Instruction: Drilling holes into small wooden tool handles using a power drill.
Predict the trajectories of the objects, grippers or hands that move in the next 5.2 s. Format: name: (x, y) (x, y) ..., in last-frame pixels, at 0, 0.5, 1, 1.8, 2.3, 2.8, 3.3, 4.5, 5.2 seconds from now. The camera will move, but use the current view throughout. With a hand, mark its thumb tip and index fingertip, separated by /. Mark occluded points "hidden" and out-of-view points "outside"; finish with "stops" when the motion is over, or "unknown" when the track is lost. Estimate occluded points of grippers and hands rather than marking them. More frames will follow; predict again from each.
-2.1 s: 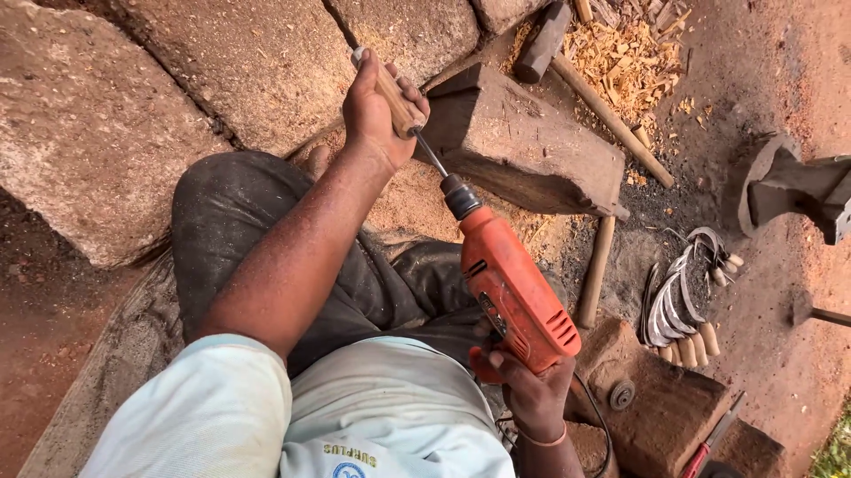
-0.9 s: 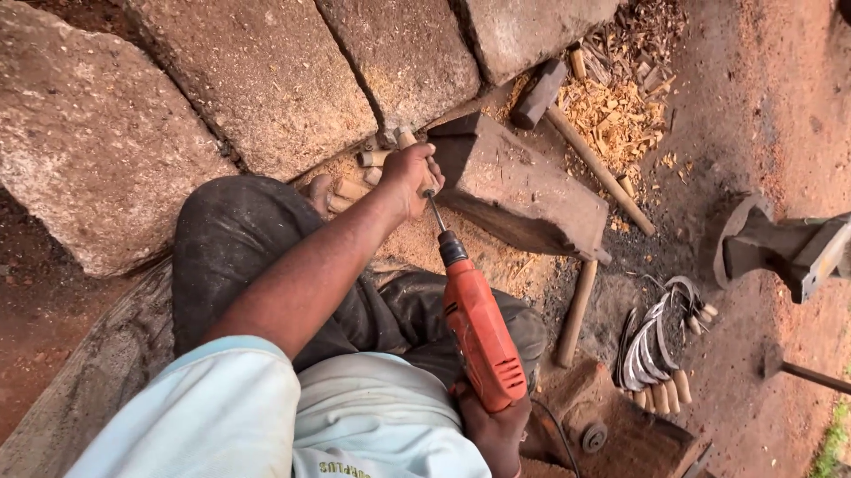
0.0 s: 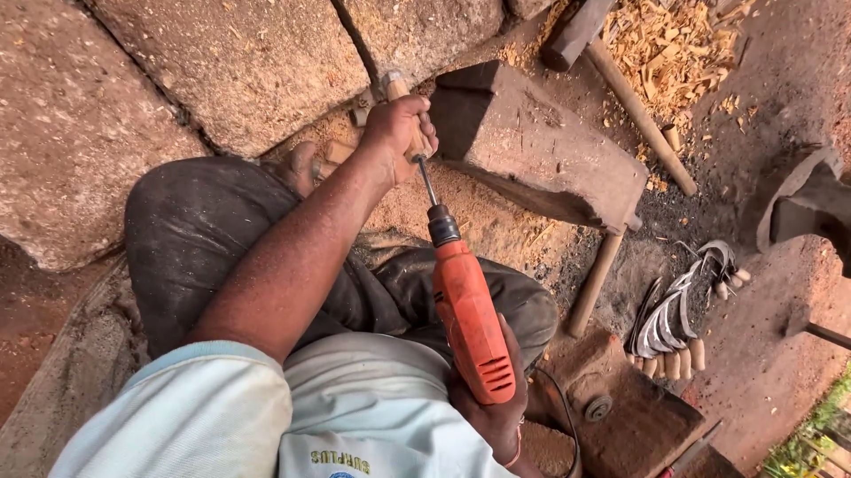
orange power drill: (469, 312) (468, 310) (463, 312) (458, 312) (456, 311) (456, 310) (456, 309) (458, 303) (468, 288)
right hand: (456, 379)/(501, 321) (456, 375)/(501, 319) (452, 372)/(497, 318) (448, 372)/(496, 318) (448, 373)/(495, 316) (447, 374)/(494, 316) (448, 369)/(494, 313) (451, 366)/(493, 309) (457, 351)/(492, 299)

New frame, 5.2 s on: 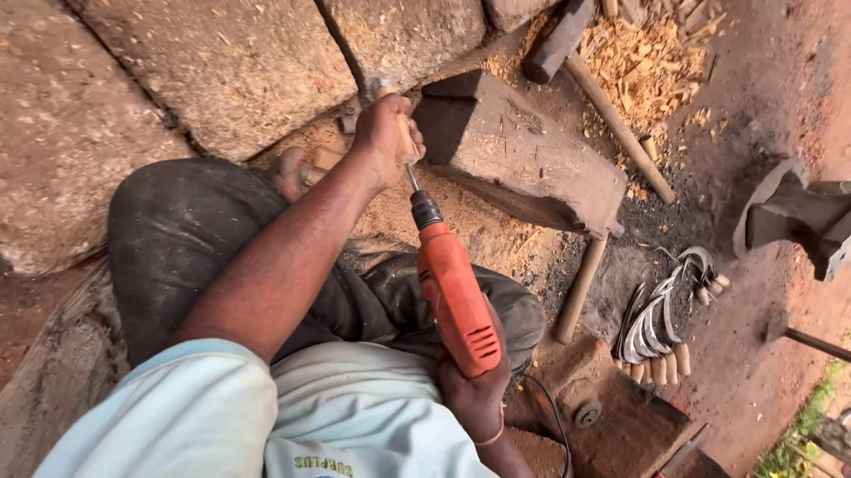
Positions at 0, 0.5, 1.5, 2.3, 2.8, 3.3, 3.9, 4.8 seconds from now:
left hand: (410, 107)/(409, 110) (416, 108)/(414, 110) (418, 107)/(418, 111) (427, 112)/(421, 116) (431, 114)/(425, 117) (432, 114)/(426, 116) (430, 116)/(422, 113) (426, 111)/(418, 114)
right hand: (446, 354)/(479, 301) (437, 345)/(462, 306) (445, 344)/(470, 305) (436, 349)/(473, 293) (435, 340)/(474, 288) (437, 345)/(480, 290) (436, 344)/(482, 290) (434, 345)/(474, 286)

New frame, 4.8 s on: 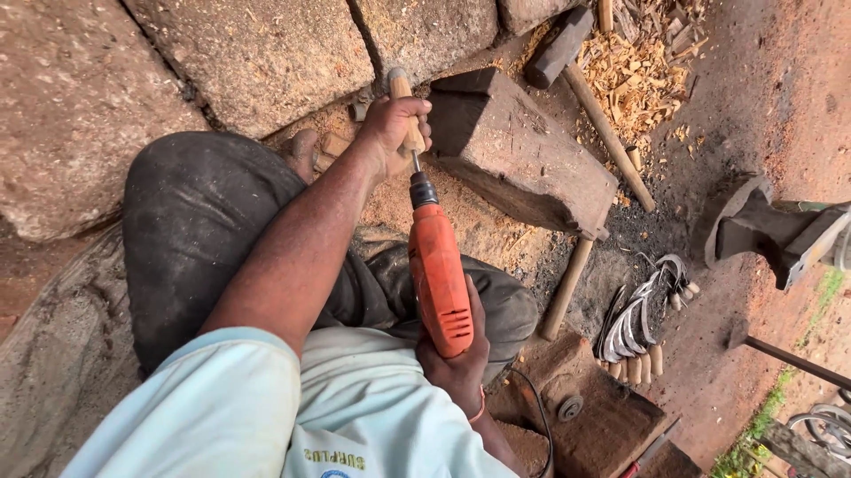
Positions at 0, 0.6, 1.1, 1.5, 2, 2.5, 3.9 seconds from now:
orange power drill: (439, 274) (438, 274) (441, 271) (435, 258) (436, 254) (444, 247) (529, 303)
wooden tool handle with metal ferrule: (406, 110) (406, 110) (408, 109) (412, 109) (408, 111) (411, 113) outside
left hand: (429, 104)/(419, 107) (428, 104)/(420, 105) (429, 103)/(419, 102) (435, 104)/(425, 106) (431, 106)/(422, 107) (432, 109)/(424, 110) outside
right hand: (427, 338)/(470, 280) (427, 332)/(472, 279) (433, 328)/(477, 272) (426, 318)/(468, 262) (423, 311)/(464, 259) (426, 303)/(458, 259) (507, 344)/(505, 312)

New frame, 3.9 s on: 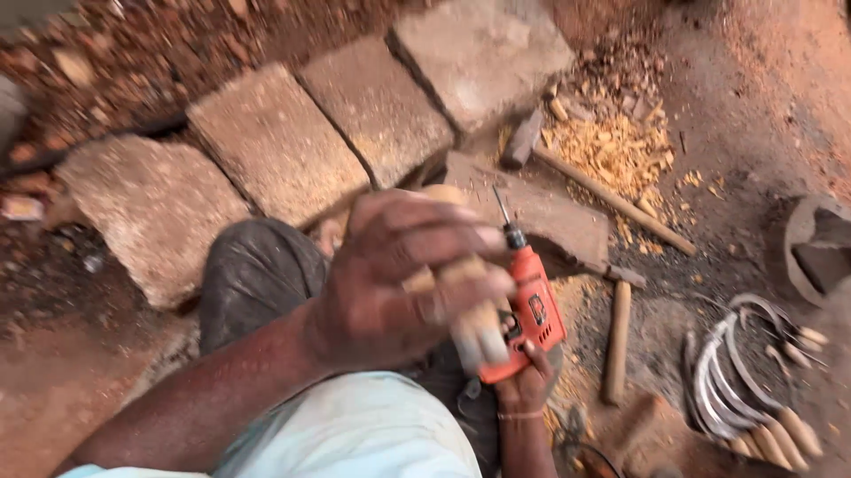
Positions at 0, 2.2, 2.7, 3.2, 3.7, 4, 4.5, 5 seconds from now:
orange power drill: (532, 299) (540, 262) (529, 272) stops
wooden tool handle with metal ferrule: hidden hidden hidden (384, 196) (347, 109) (328, 135) stops
left hand: (496, 316)/(505, 282) (233, 241)/(231, 195) (381, 232)/(379, 223) (397, 224)/(394, 214) (353, 122)/(344, 108) (335, 147)/(325, 132) (337, 151)/(324, 139) (340, 145)/(326, 127)
right hand: (528, 343)/(518, 317) (541, 298)/(531, 272) (529, 307)/(516, 285) stops

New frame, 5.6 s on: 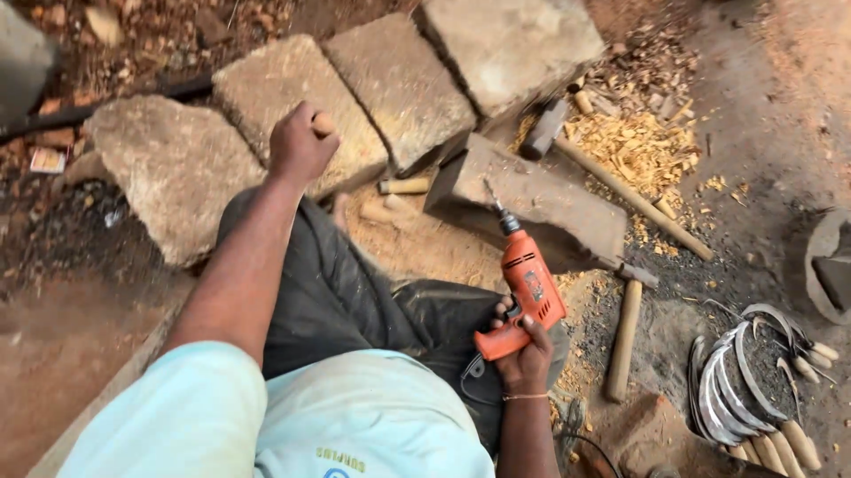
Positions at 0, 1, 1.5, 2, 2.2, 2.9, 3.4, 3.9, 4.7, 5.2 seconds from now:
orange power drill: (529, 280) (527, 280) (482, 268) (471, 259) (472, 260) (472, 268) (467, 269) (469, 267) (464, 275) (471, 283)
wooden tool handle with metal ferrule: (319, 126) (361, 141) (383, 160) (387, 160) (386, 160) (389, 165) (390, 166) (388, 165) (390, 165) (413, 184)
left hand: (334, 133)/(320, 113) (330, 107)/(357, 114) (358, 131)/(374, 135) (361, 132)/(375, 138) (363, 133)/(375, 138) (371, 137)/(381, 142) (378, 139)/(387, 143) (382, 136)/(388, 147) (387, 137)/(397, 147) (420, 169)/(420, 174)
right hand: (527, 319)/(515, 294) (518, 321)/(519, 292) (471, 326)/(484, 286) (460, 314)/(471, 280) (461, 313)/(473, 277) (463, 321)/(468, 296) (457, 319)/(461, 302) (460, 318)/(465, 297) (456, 325)/(461, 307) (462, 334)/(468, 318)

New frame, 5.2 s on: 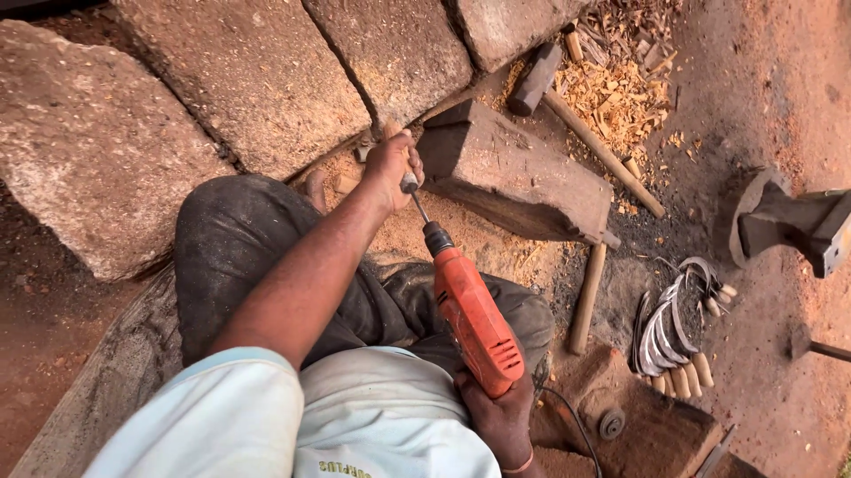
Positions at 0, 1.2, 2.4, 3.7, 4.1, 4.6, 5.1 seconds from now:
orange power drill: (473, 316) (456, 305) (456, 303) (451, 303) stops
left hand: (411, 138)/(411, 145) (395, 132)/(393, 144) (396, 138)/(392, 147) (397, 138)/(396, 147) stops
right hand: (460, 376)/(468, 358) (454, 363)/(482, 305) (454, 359)/(482, 299) (449, 358)/(478, 299) (447, 358)/(476, 300) (445, 354)/(474, 297) (447, 351)/(475, 297)

